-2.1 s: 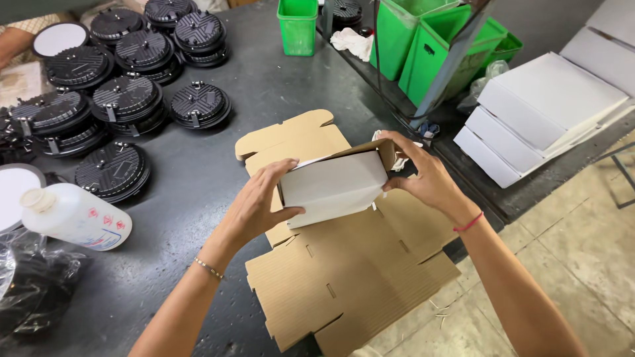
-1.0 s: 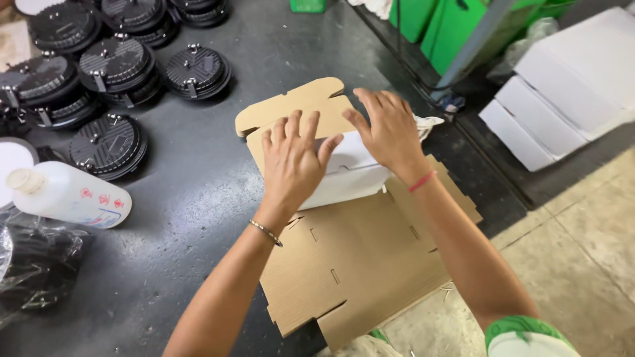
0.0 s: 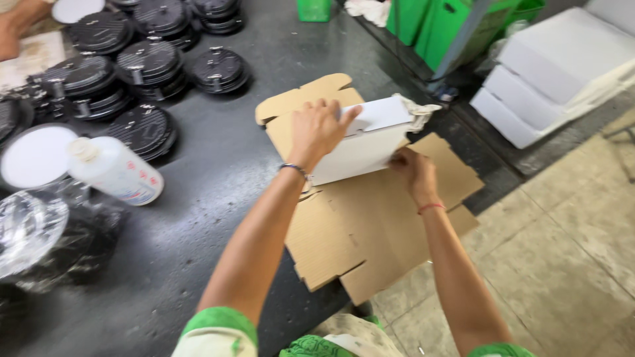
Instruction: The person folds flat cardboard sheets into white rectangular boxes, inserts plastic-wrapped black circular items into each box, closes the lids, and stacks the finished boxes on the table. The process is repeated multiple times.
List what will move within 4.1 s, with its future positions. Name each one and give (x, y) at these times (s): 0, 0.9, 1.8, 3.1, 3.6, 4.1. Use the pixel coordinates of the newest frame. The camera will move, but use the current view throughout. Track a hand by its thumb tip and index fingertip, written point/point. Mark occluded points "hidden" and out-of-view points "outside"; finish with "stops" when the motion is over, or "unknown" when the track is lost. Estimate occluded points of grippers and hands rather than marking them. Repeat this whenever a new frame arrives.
white cardboard box: (359, 142) (378, 184) outside (577, 230) stops
die-cut cardboard box sheet: (362, 198) (362, 198) (362, 198) (362, 198) (359, 183) (350, 201)
stack of flat cardboard sheets: (364, 203) (364, 203) (364, 203) (364, 203) (363, 188) (352, 212)
left hand: (360, 110)/(334, 115) (316, 179)/(302, 172) (535, 11)/(508, 15) (486, 82)/(457, 54) (302, 258)/(284, 255) (271, 253)/(257, 241)
right hand: (387, 165)/(393, 162) (433, 188)/(424, 181) outside (611, 113)/(611, 109) (389, 223)/(398, 186) (407, 227)/(412, 202)

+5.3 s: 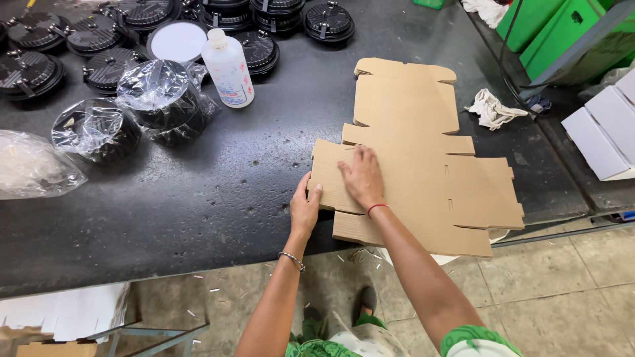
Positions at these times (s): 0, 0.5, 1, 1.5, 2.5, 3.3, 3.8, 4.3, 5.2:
die-cut cardboard box sheet: (405, 164) (408, 163) (400, 167) (413, 153) (426, 148) (412, 158) (409, 159) (424, 149) (410, 149)
left hand: (321, 181)/(311, 166) (323, 186)/(312, 165) (311, 190)/(301, 174) (317, 187)/(298, 174) (417, 221)/(404, 189) (366, 158)/(360, 151) (400, 179)/(392, 154) (461, 253)/(441, 219) (452, 259)/(439, 232)
right hand: (337, 159)/(357, 141) (321, 169)/(300, 184) (486, 196)/(519, 198) (496, 203)/(494, 191) (479, 203)/(488, 185) (473, 157)/(448, 158) (428, 137)/(423, 128) (509, 138)/(470, 142) (398, 162)/(401, 146)

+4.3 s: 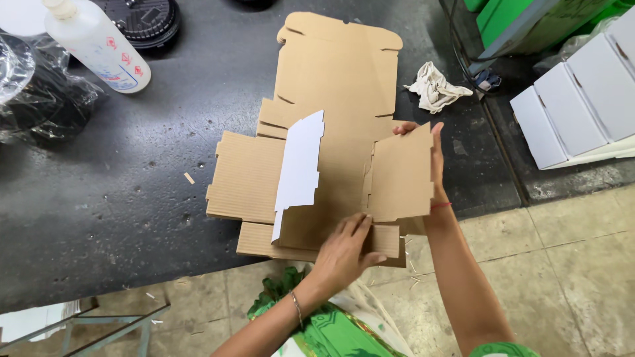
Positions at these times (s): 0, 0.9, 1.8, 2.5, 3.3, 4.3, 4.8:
die-cut cardboard box sheet: (339, 144) (326, 143) stops
left hand: (381, 257)/(366, 218) (375, 260)/(364, 231) (362, 249)/(357, 241) (342, 237)/(339, 231) (352, 222)/(352, 209) (347, 232)/(357, 210) (339, 205)/(347, 194)
right hand: (442, 124)/(402, 128) (323, 152)/(331, 131) (314, 184)/(325, 144) (317, 184)/(329, 149) (405, 246)/(415, 235) (364, 251)/(364, 222) (349, 260)/(359, 227)

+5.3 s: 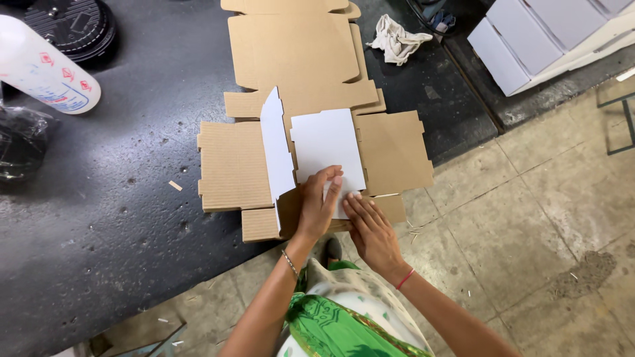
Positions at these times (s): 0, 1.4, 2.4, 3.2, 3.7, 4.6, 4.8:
die-cut cardboard box sheet: (310, 117) (307, 123) (298, 109) (306, 105) (308, 101) (319, 114) (318, 111)
left hand: (339, 180)/(338, 171) (192, 162)/(236, 147) (243, 91)/(245, 101) (273, 99)/(273, 86) (268, 81)/(286, 95) (226, 90)/(253, 112) (243, 93)/(262, 86)
right hand: (349, 224)/(345, 199) (391, 118)/(384, 111) (362, 84)/(368, 81) (342, 94)/(341, 86) (342, 89)/(338, 89) (405, 73)/(383, 96) (395, 76)/(375, 96)

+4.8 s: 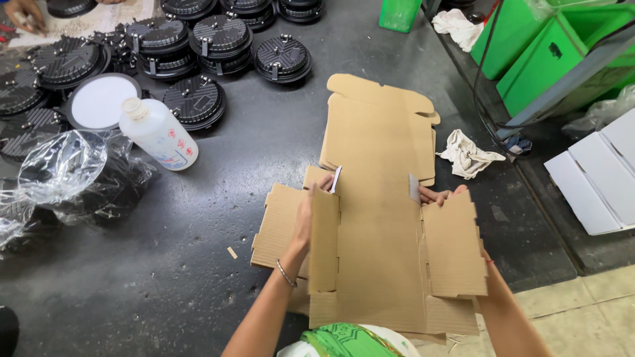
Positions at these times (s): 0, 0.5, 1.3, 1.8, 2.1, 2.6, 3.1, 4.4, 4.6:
left hand: (313, 184)/(330, 174) (338, 197)/(331, 175) (303, 189)/(329, 194) (307, 190)/(329, 198) (308, 184)/(330, 195) (313, 188)/(334, 197) (312, 190)/(338, 193) (375, 209)/(354, 192) (368, 207)/(349, 196)
right hand: (461, 190)/(436, 204) (446, 186)/(427, 202) (329, 171)/(352, 184) (345, 176)/(344, 185) (338, 181)/(347, 194) (345, 175)/(342, 179) (348, 178)/(343, 184) (357, 196)/(375, 193) (358, 191)/(374, 189)

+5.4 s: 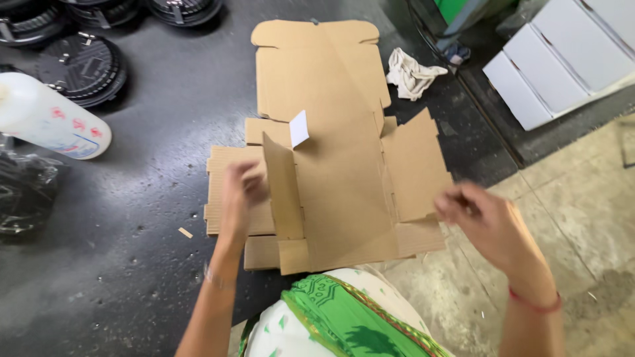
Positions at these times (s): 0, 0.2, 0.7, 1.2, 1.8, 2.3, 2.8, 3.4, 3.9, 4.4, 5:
die-cut cardboard box sheet: (337, 154) (337, 154) (345, 160) (353, 146) (322, 144) (319, 146) (321, 147) (315, 132) (321, 129) (319, 129) (317, 137)
left hand: (232, 172)/(254, 167) (239, 249)/(245, 245) (340, 276)/(322, 255) (282, 216)/(278, 209) (255, 217)/(252, 210) (287, 226)/(265, 216) (293, 222)/(271, 199) (280, 238)/(277, 196) (262, 100)/(265, 90) (252, 123)/(272, 128) (257, 145)/(254, 120)
right hand: (442, 200)/(440, 197) (449, 236)/(457, 232) (376, 270)/(379, 261) (347, 237)/(350, 237) (365, 239)/(346, 226) (393, 224)/(396, 212) (344, 252)/(345, 220) (351, 205)/(344, 208) (343, 204)/(342, 206) (339, 208)/(332, 209) (312, 220)/(289, 209)

